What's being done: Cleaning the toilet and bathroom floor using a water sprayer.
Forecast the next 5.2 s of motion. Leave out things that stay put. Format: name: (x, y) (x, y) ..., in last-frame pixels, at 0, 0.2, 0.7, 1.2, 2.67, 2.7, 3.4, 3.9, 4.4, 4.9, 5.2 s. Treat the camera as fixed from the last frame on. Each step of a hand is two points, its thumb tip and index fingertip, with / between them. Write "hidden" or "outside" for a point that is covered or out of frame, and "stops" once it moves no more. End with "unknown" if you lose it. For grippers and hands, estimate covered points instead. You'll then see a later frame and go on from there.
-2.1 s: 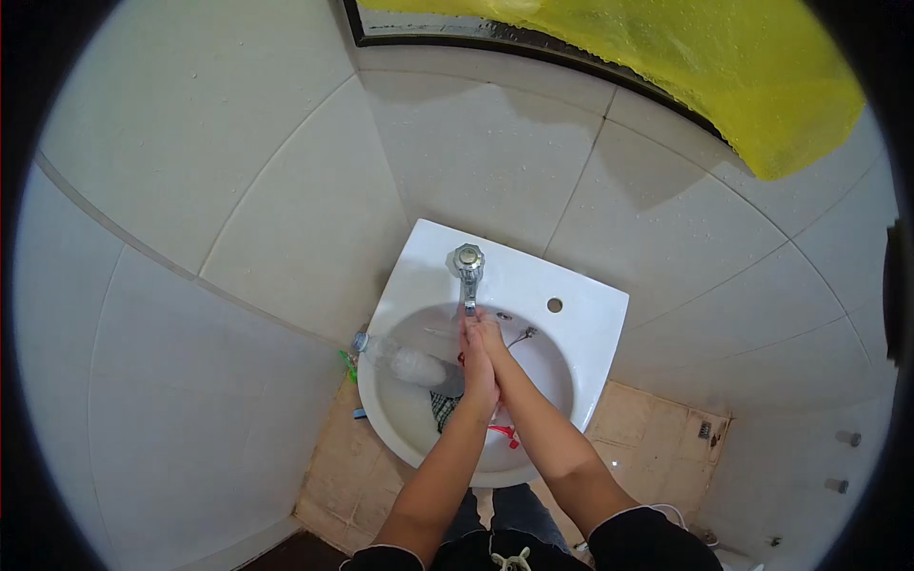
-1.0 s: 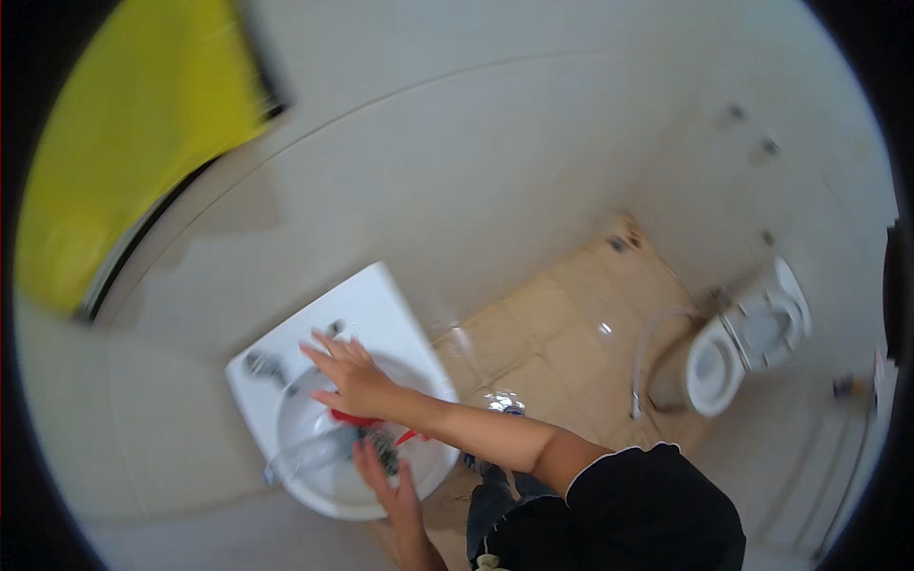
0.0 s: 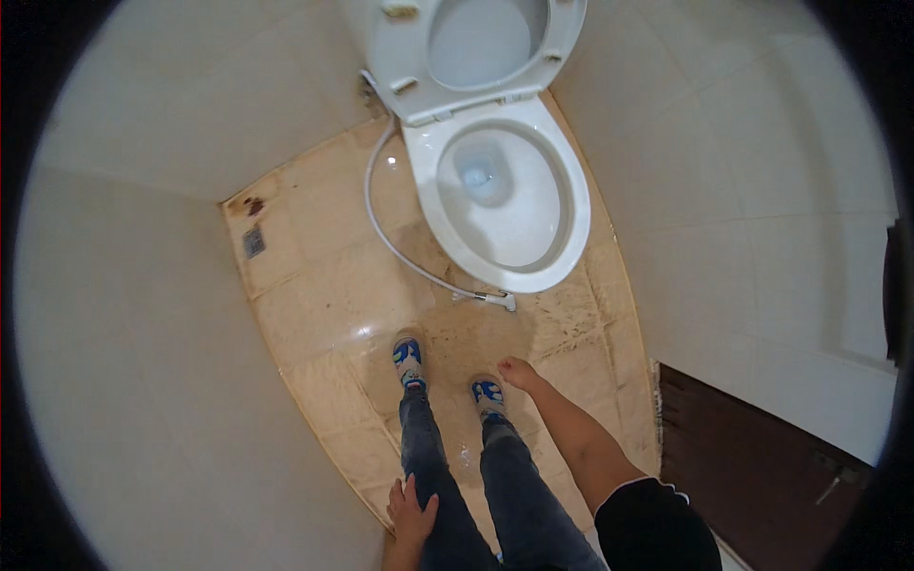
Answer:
white handheld bidet sprayer: (501, 301) (506, 302) (523, 305) (556, 310) (459, 305) (454, 302) (318, 238) (520, 242) (535, 330) (378, 362) (350, 337)
left hand: (431, 500)/(408, 482) (415, 470)/(396, 449) (380, 438)/(371, 421) (385, 443)/(366, 424) (268, 379)/(265, 353) (261, 372)/(263, 353) (388, 140)/(403, 146) (370, 139)/(377, 149) (224, 307)/(230, 309) (206, 268)/(214, 267) (186, 305)/(194, 302)
right hand: (493, 369)/(497, 370) (484, 315)/(484, 321) (517, 317)/(516, 315) (549, 312)/(546, 308) (449, 298)/(448, 323) (439, 297)/(436, 323) (256, 261)/(311, 253) (488, 231)/(493, 254) (538, 313)/(513, 340) (324, 361)/(339, 362) (293, 349)/(327, 349)

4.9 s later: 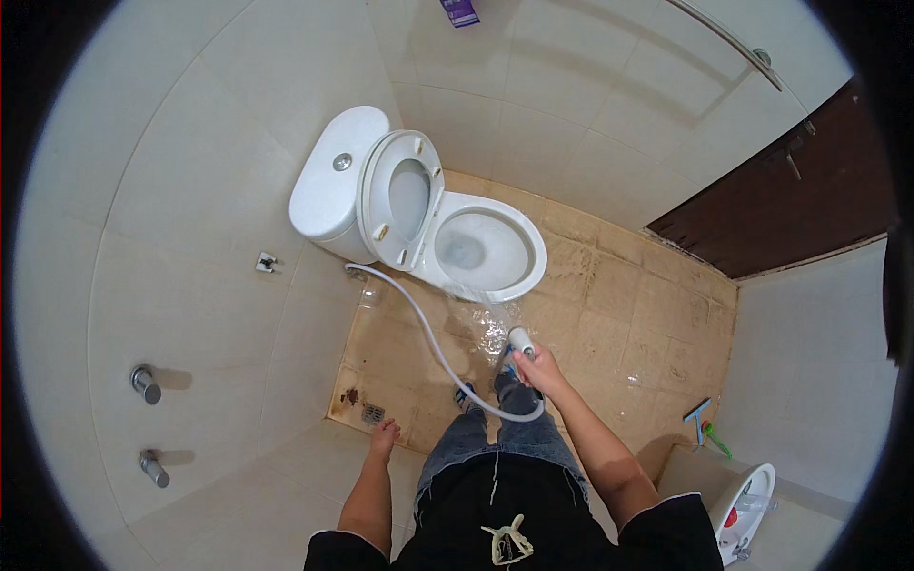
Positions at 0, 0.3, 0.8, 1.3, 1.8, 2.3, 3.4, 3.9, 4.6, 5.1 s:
white handheld bidet sprayer: (524, 344) (513, 340) (545, 302) (565, 235) (542, 317) (562, 279) (569, 251) (571, 283) (565, 243) (555, 241)
left hand: (394, 422)/(395, 420) (399, 452)/(399, 450) (449, 455)/(445, 452) (489, 493)/(485, 491) (499, 492)/(493, 490) (506, 490)/(500, 488) (511, 483)/(506, 481) (511, 483)/(506, 481) (425, 325)/(407, 320) (408, 219)/(374, 217)
right hand: (511, 357)/(513, 359) (504, 354)/(509, 352) (547, 315)/(545, 302) (561, 256)/(554, 255) (546, 333)/(540, 323) (563, 284)/(564, 290) (568, 282)/(555, 268) (564, 310)/(558, 302) (557, 253)/(559, 258) (549, 251)/(555, 256)

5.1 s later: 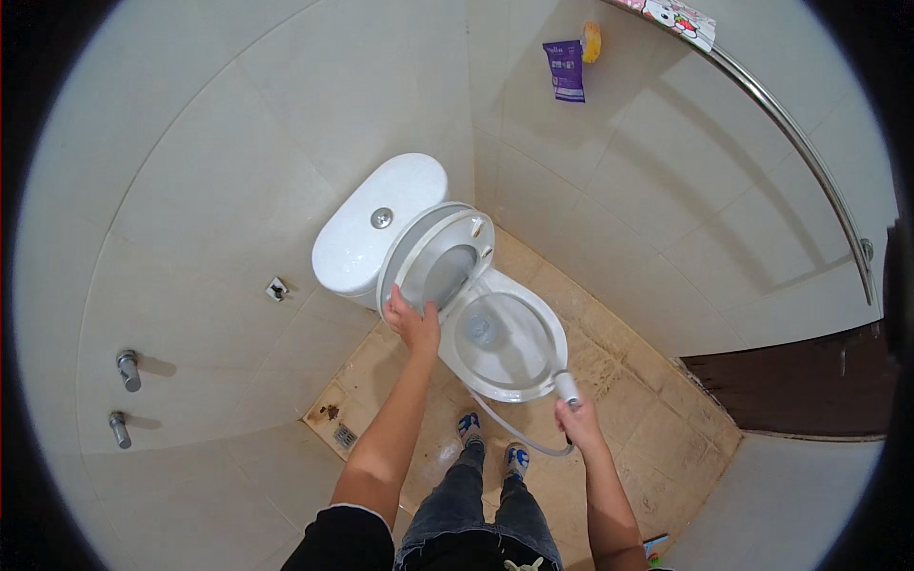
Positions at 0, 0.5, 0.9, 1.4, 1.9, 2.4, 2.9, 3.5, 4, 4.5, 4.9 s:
white handheld bidet sprayer: (568, 390) (586, 442) (577, 432) (535, 436) (512, 469) (546, 493) (558, 469) (518, 432) (524, 454) (519, 465) (556, 417)
white toilet seat ring: (447, 268) (508, 335) (500, 337) stops
left hand: (428, 305)/(393, 290) (495, 387)/(497, 386) (491, 400)/(496, 400) (400, 497)/(404, 492) (419, 562)/(422, 561) (349, 495)/(349, 490) (362, 505)/(362, 500) (373, 533)/(372, 529) (402, 543)/(399, 537) (433, 563)/(429, 558) (431, 558)/(426, 553)
right hand: (557, 399)/(561, 404) (579, 444)/(577, 455) (568, 436)/(567, 443) (525, 447)/(527, 444) (497, 485)/(503, 485) (543, 490)/(531, 503) (544, 470)/(535, 480) (493, 447)/(500, 442) (500, 484)/(505, 457) (510, 485)/(511, 465) (536, 439)/(539, 431)

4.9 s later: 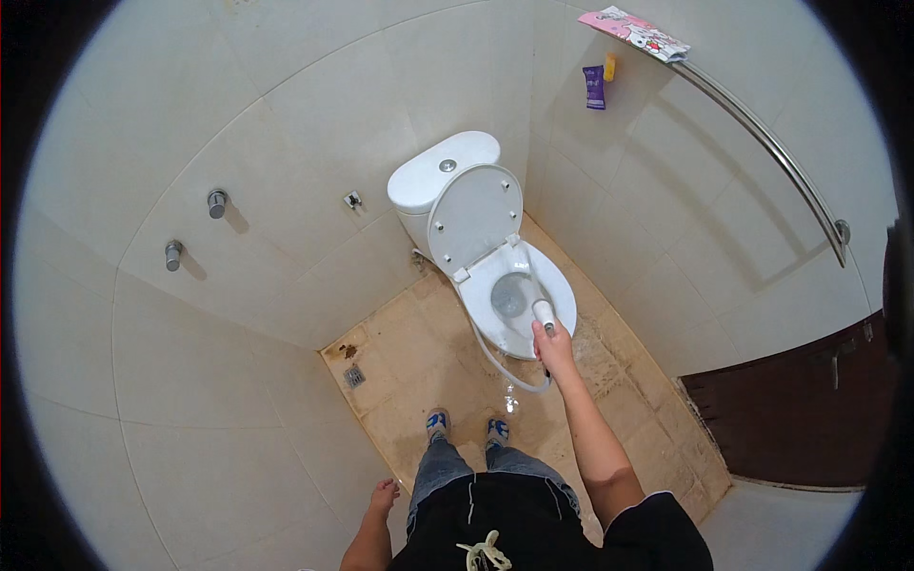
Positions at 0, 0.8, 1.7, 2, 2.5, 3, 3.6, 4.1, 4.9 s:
white handheld bidet sprayer: (546, 318) (524, 316) (561, 338) (559, 363) (545, 336) (512, 361) (531, 356) (476, 333) (382, 292)
white toilet lid: (474, 220) (474, 220) (489, 224) (520, 282) (521, 296) (513, 292) stops
left hand: (397, 483)/(394, 481) (391, 471)/(392, 471) (439, 256)/(442, 261) (490, 327)/(495, 334) (491, 345)/(494, 358) (394, 383)/(400, 388) (366, 475)/(368, 476) (346, 457)/(348, 458) (351, 467)/(355, 469)
right hand: (525, 330)/(530, 333) (520, 320)/(524, 318) (547, 337)/(548, 347) (545, 361)/(542, 374) (534, 335)/(536, 343) (505, 362)/(507, 368) (523, 354)/(521, 366) (457, 341)/(466, 351) (363, 308)/(385, 306)

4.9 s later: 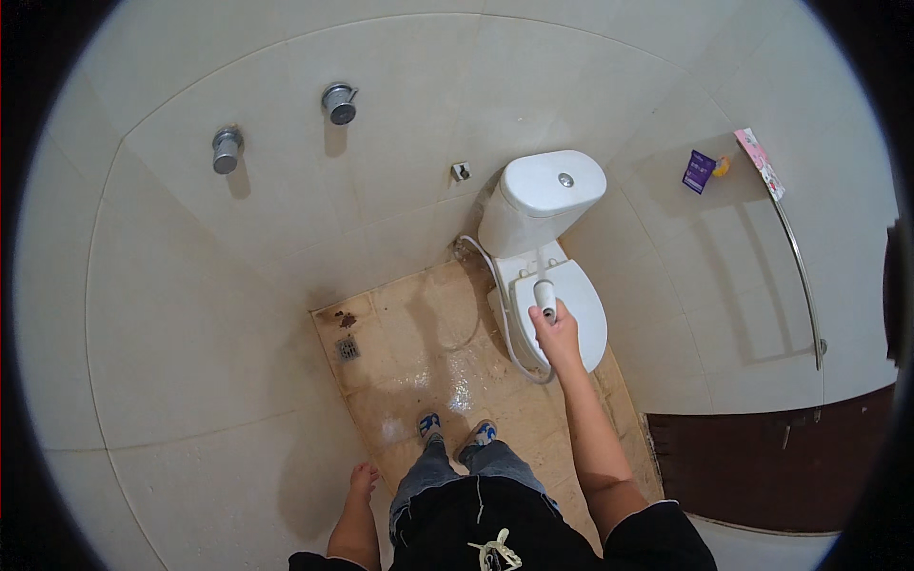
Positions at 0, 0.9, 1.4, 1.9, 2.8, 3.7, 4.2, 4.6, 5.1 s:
white handheld bidet sprayer: (546, 301) (579, 321) (634, 273) (610, 181) (596, 127) (574, 137) (562, 142) (637, 183) (637, 238)
left hand: (370, 463)/(369, 463) (377, 456)/(374, 456) (418, 431)/(411, 431) (438, 447)/(431, 447) (507, 213)/(497, 196) (548, 216)/(530, 184) (547, 216)/(526, 185) (545, 216)/(526, 182) (534, 214)/(520, 181)
right hand: (526, 313)/(534, 314) (572, 327)/(574, 338) (628, 276)/(625, 289) (609, 182)/(605, 208) (587, 119)/(593, 148) (574, 130)/(580, 157) (563, 134)/(566, 162) (632, 174)/(628, 197) (639, 231)/(627, 248)

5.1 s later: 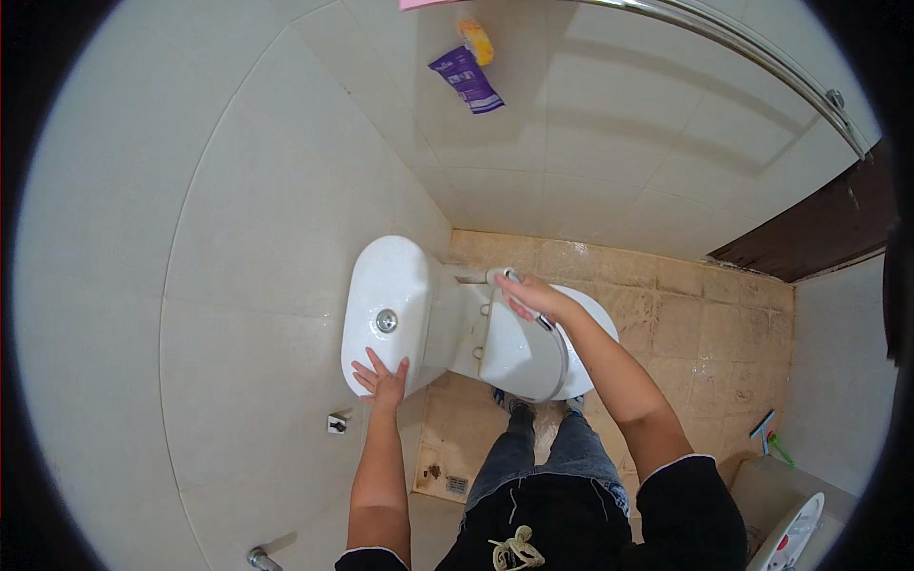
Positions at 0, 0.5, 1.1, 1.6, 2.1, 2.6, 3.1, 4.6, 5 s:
white handheld bidet sprayer: (508, 278) (548, 326) (551, 371) (558, 460) (528, 480) (534, 445) (574, 438) (668, 377) (665, 349)
left hand: (412, 363)/(368, 352) (476, 458)/(454, 457) (522, 509)/(508, 510) (600, 523)/(588, 520) (641, 514)/(616, 518) (654, 503)/(632, 512) (649, 508)/(628, 515) (593, 413)/(575, 406) (606, 340)/(568, 338)
right hand: (499, 277)/(513, 299) (546, 333)/(548, 341) (547, 380)/(556, 383) (552, 469)/(560, 464) (526, 488)/(536, 476) (530, 451)/(540, 448) (571, 440)/(579, 443) (680, 367)/(667, 385) (669, 343)/(663, 362)

